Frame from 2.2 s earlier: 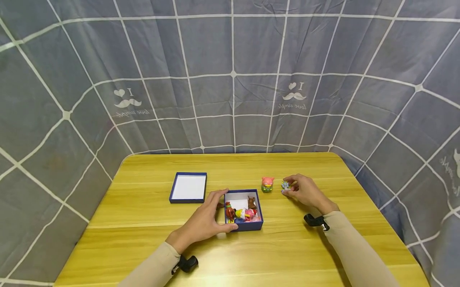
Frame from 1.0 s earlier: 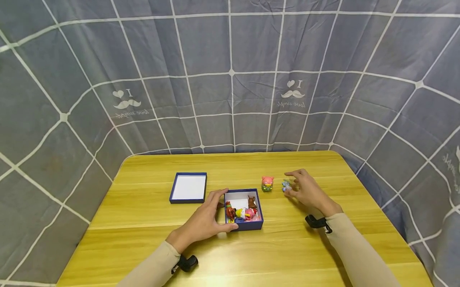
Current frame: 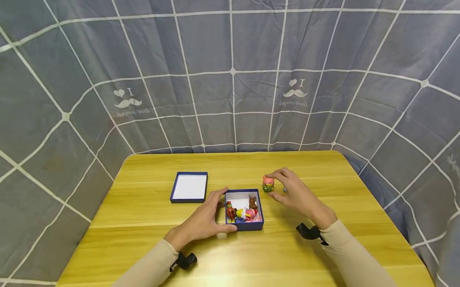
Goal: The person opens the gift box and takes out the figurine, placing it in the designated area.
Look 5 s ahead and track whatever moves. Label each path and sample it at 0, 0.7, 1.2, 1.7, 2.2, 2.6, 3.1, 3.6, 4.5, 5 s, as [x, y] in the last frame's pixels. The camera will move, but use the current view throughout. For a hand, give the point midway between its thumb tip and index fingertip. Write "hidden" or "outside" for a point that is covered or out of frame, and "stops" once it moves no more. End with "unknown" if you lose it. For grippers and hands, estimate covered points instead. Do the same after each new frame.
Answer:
red-brown and green fox figurine: [231, 211] [231, 211] [231, 211] [231, 210] [235, 206] [237, 202] [240, 197] [243, 197] [251, 195] [255, 193]
right hand: [266, 186] [242, 202] [228, 213] [226, 213] [230, 206] [232, 203] [234, 197] [237, 197] [246, 198] [250, 195]

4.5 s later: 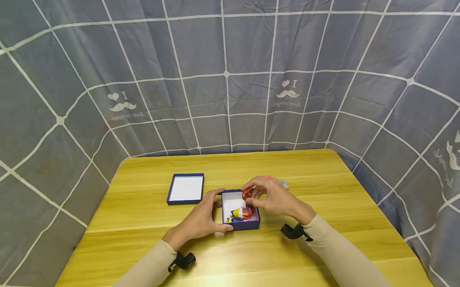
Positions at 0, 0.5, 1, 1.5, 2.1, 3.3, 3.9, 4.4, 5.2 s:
red-brown and green fox figurine: [247, 195] [250, 193] [255, 191] [262, 188] [272, 185] [294, 177] [300, 178] stops
right hand: [242, 197] [246, 194] [251, 191] [259, 187] [269, 183] [290, 175] [297, 176] stops

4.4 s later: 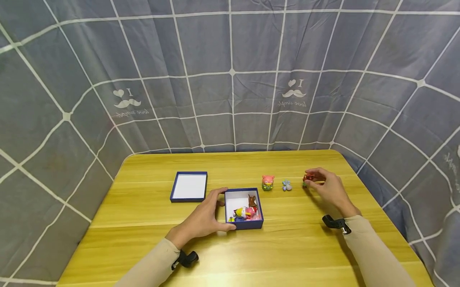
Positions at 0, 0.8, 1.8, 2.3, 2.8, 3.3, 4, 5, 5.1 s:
right hand: [304, 177] [303, 179] [303, 179] [304, 179] [306, 176] [296, 174] [273, 187] [251, 203] [248, 205]

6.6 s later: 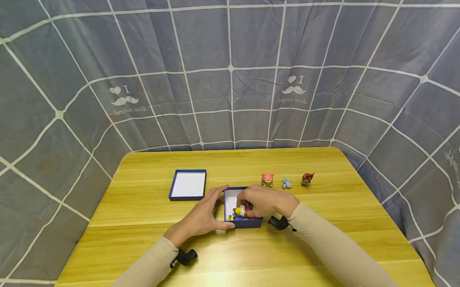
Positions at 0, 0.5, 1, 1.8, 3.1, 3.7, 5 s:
pink, white and yellow figurine: [244, 210] [244, 208] [241, 202] [243, 199] [255, 193] [258, 191] [269, 190]
right hand: [240, 212] [240, 210] [237, 203] [237, 200] [248, 196] [254, 196] [265, 194]

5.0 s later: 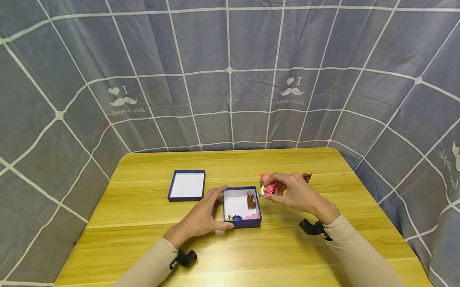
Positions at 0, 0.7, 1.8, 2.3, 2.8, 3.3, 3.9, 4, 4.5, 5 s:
pink, white and yellow figurine: [268, 190] [271, 192] [272, 198] [272, 200] [272, 200] [271, 200] [271, 199] [271, 199] [271, 199] hidden
right hand: [264, 194] [267, 196] [267, 202] [268, 205] [267, 205] [267, 201] [267, 194] [265, 194] [251, 199] [237, 209]

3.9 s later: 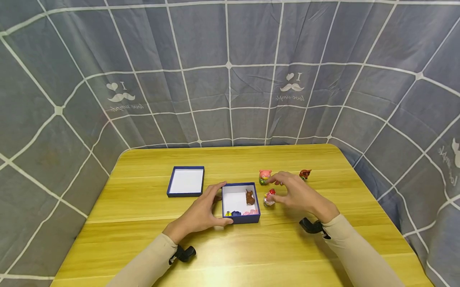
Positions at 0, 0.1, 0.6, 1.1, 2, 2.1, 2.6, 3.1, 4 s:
blue and yellow figurine: [234, 214] [234, 214] [234, 214] [234, 214] [233, 214] [233, 214] [233, 207] [234, 207] [236, 203]
right hand: [266, 191] [264, 191] [250, 196] [236, 206] [230, 216] [231, 215] [231, 208] stops

